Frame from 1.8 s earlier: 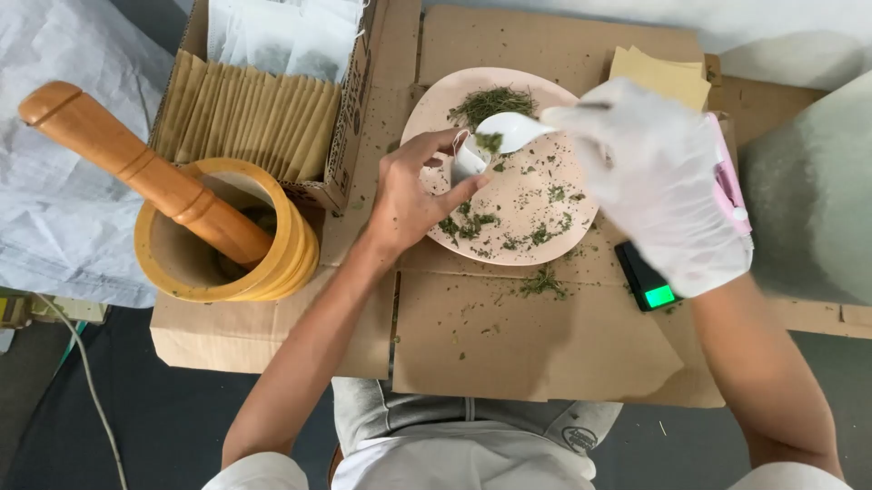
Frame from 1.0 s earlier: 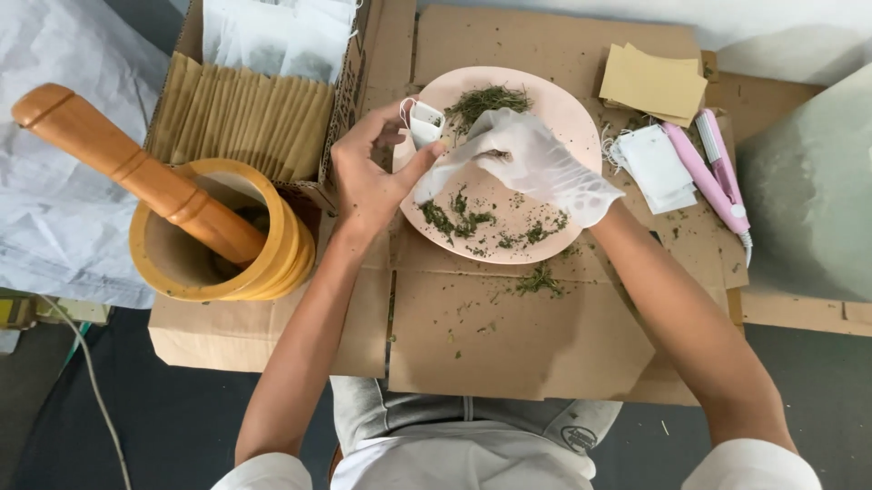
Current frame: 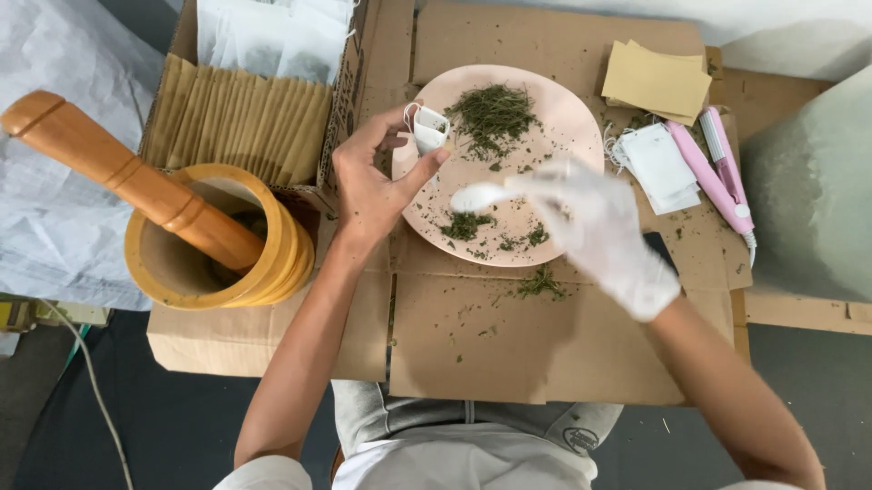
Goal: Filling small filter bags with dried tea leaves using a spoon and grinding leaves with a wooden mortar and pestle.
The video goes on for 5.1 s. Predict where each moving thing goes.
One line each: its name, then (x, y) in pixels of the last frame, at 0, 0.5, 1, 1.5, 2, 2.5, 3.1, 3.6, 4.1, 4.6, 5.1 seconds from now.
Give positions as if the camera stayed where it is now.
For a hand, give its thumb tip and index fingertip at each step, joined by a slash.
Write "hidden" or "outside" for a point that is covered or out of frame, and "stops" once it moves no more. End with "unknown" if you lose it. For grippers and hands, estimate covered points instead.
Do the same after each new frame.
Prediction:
white plastic spoon: (496, 193) (507, 179) (536, 166) (484, 218) (522, 173) (510, 149) (471, 220) (561, 225) (572, 189) (569, 149) (538, 134)
small white drawstring filter bag: (431, 132) (427, 128) (426, 129) (430, 133) (445, 144) (468, 167) (411, 123) (423, 128) stops
left hand: (449, 151)/(417, 107) (446, 151)/(414, 104) (444, 150)/(413, 104) (448, 153)/(417, 107) (459, 162)/(434, 117) (478, 184)/(460, 137) (435, 143)/(402, 101) (439, 142)/(415, 107) stops
right hand: (529, 192)/(505, 193) (539, 179)/(516, 179) (563, 167)/(550, 166) (515, 225)/(490, 218) (559, 180)/(544, 178) (553, 161)/(517, 142) (510, 234)/(480, 215) (590, 217)/(574, 216) (605, 205)/(580, 198) (589, 169)/(570, 167) (563, 142)/(540, 142)

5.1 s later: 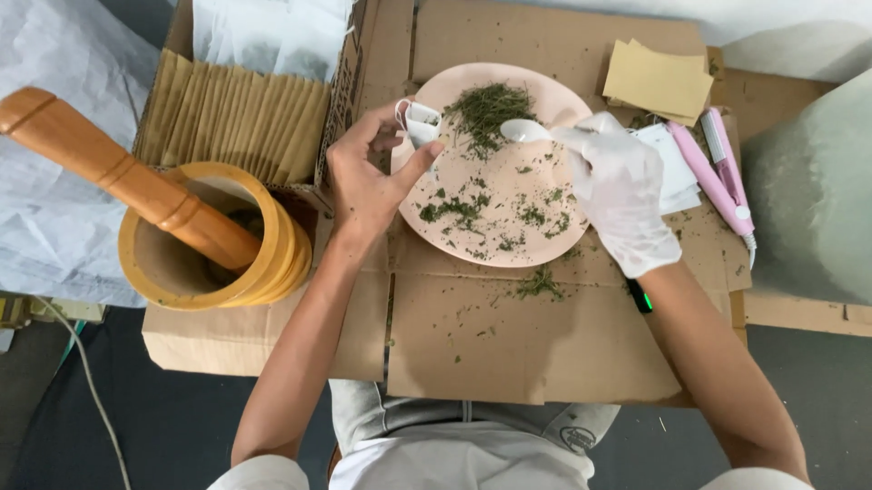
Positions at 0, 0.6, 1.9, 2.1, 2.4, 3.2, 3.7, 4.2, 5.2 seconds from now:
white plastic spoon: (542, 133) (495, 168) (464, 147) (473, 171) (455, 150) (536, 204) (479, 202) (533, 135) (475, 189)
small white drawstring filter bag: (422, 127) (422, 125) (426, 125) (424, 125) (425, 123) (426, 131) (426, 131) (460, 153) (413, 122)
left hand: (443, 145)/(413, 101) (444, 144)/(412, 97) (449, 144)/(415, 97) (448, 143)/(414, 99) (442, 139)/(416, 98) (450, 146)/(415, 100) (451, 150)/(417, 104) (474, 174)/(451, 127) (429, 142)/(403, 97)
right hand: (567, 141)/(544, 141) (523, 157)/(503, 167) (495, 140)/(495, 149) (495, 160)/(483, 171) (487, 139)/(459, 140) (567, 216)/(543, 203) (506, 212)/(491, 209) (580, 135)/(558, 129) (505, 197)/(482, 180)

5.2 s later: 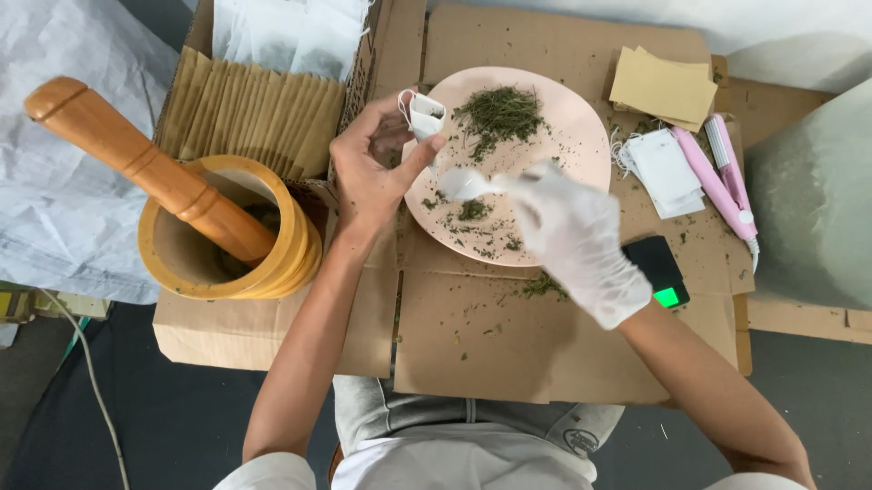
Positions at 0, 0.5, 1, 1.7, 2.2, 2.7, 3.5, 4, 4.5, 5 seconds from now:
white plastic spoon: (484, 186) (481, 143) (478, 182) (483, 224) (537, 147) (534, 114) (477, 164) (503, 146) (525, 201) (472, 207)
small white drawstring filter bag: (426, 118) (426, 119) (428, 118) (432, 123) (452, 137) (456, 141) (423, 116) (428, 118) stops
left hand: (442, 138)/(417, 95) (442, 138)/(417, 95) (444, 136)/(417, 92) (448, 141)/(421, 95) (467, 161)/(442, 114) (473, 162)/(448, 117) (438, 137)/(413, 92) (440, 138)/(417, 94) stops
right hand: (513, 195)/(491, 178) (508, 144)/(486, 140) (507, 177)/(484, 175) (509, 233)/(495, 217) (572, 158)/(563, 153) (586, 125)/(560, 113) (501, 163)/(483, 165) (527, 146)/(511, 137) (554, 210)/(530, 189) (496, 221)/(484, 204)

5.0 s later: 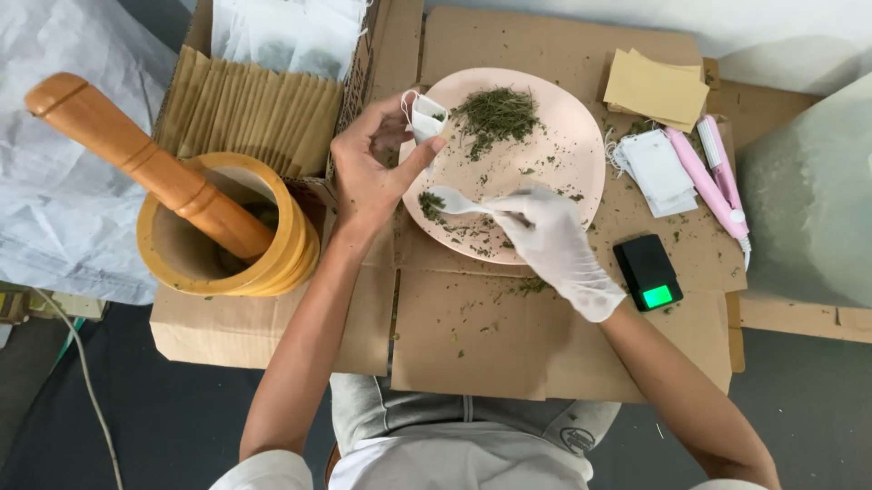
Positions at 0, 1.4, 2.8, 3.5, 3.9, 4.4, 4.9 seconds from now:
white plastic spoon: (469, 206) (484, 192) (484, 174) (510, 224) (486, 198) (517, 127) (511, 186)
small white drawstring filter bag: (428, 120) (432, 124) (435, 122) (436, 125) (438, 127) (459, 147) (471, 144)
left hand: (442, 139)/(419, 94) (454, 146)/(424, 98) (448, 146)/(421, 97) (455, 147)/(425, 100) (456, 150)/(427, 102) (473, 164)/(450, 120) (490, 166)/(468, 117)
right hand: (492, 219)/(481, 202) (516, 200)/(495, 195) (512, 162)/(516, 171) (538, 230)/(521, 230) (517, 204)/(502, 202) (558, 129)/(542, 120) (524, 187)/(530, 160)

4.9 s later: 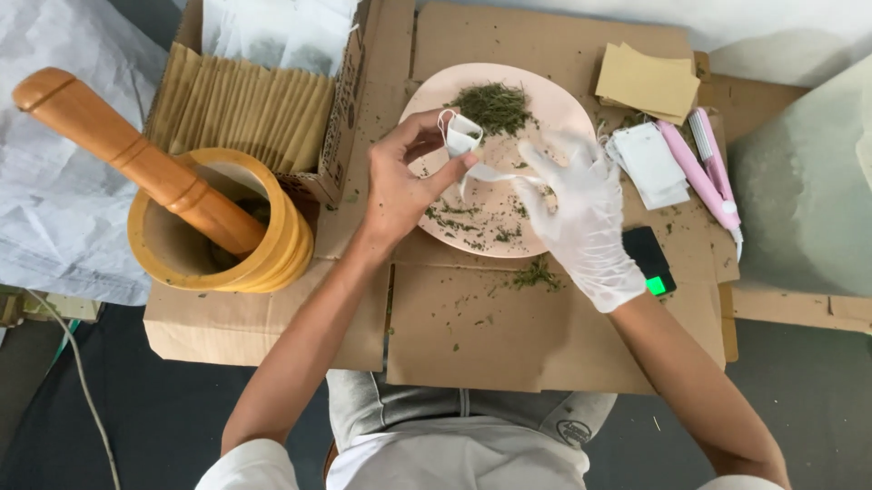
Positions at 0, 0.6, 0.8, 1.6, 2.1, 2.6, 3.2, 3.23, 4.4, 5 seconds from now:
white plastic spoon: (499, 176) (556, 211) (556, 211) (556, 211) (556, 211) (556, 211) (505, 175) (511, 167) (600, 185) (557, 209)
small white drawstring filter bag: (462, 137) (565, 163) (591, 170) (584, 158) (574, 160) (509, 157) (440, 142) (439, 142) (451, 154) (450, 152)
left hand: (481, 159)/(458, 111) (556, 149)/(563, 144) (590, 157)/(604, 152) (583, 200)/(588, 165) (558, 188)/(573, 150) (516, 191)/(504, 115) (451, 176)/(428, 102) (450, 176)/(430, 107) (464, 186)/(447, 127) (463, 185)/(445, 119)
right hand: (515, 179)/(521, 152) (568, 176)/(576, 165) (613, 167)/(618, 170) (622, 168)/(620, 171) (617, 173)/(617, 174) (526, 183)/(529, 176) (524, 175)/(527, 177) (532, 169)/(533, 172) (631, 206)/(620, 200) (590, 237)/(566, 236)

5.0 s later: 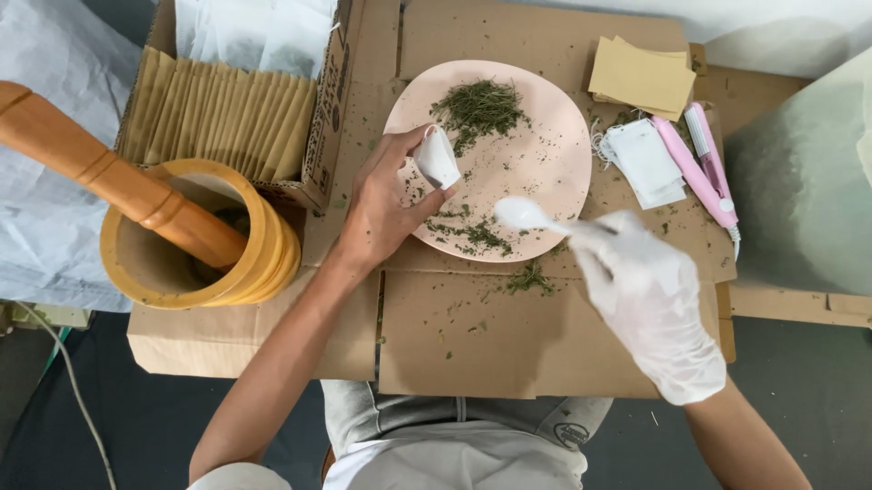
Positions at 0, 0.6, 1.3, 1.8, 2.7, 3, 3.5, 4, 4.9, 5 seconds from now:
white plastic spoon: (545, 222) (495, 238) (452, 218) (446, 125) (569, 179) (507, 227) (509, 194) (513, 160) (491, 162) (509, 138)
small white drawstring filter bag: (436, 158) (421, 146) (410, 139) (401, 134) (416, 148) (417, 152) (427, 160) (444, 171) stops
left hand: (450, 192)/(430, 124) (437, 181)/(409, 114) (429, 172)/(394, 108) (423, 162)/(384, 108) (435, 177)/(402, 115) (433, 187)/(405, 124) (439, 196)/(414, 128) (453, 204)/(437, 138) (454, 199)/(434, 132) (451, 197)/(431, 128)
right hand: (582, 244)/(557, 243) (522, 254)/(506, 253) (478, 231)/(462, 225) (465, 120)/(452, 117) (598, 189)/(594, 184) (538, 248)/(520, 246) (541, 209)/(532, 206) (561, 168)/(544, 159) (539, 168)/(531, 175) (555, 161)/(549, 148)

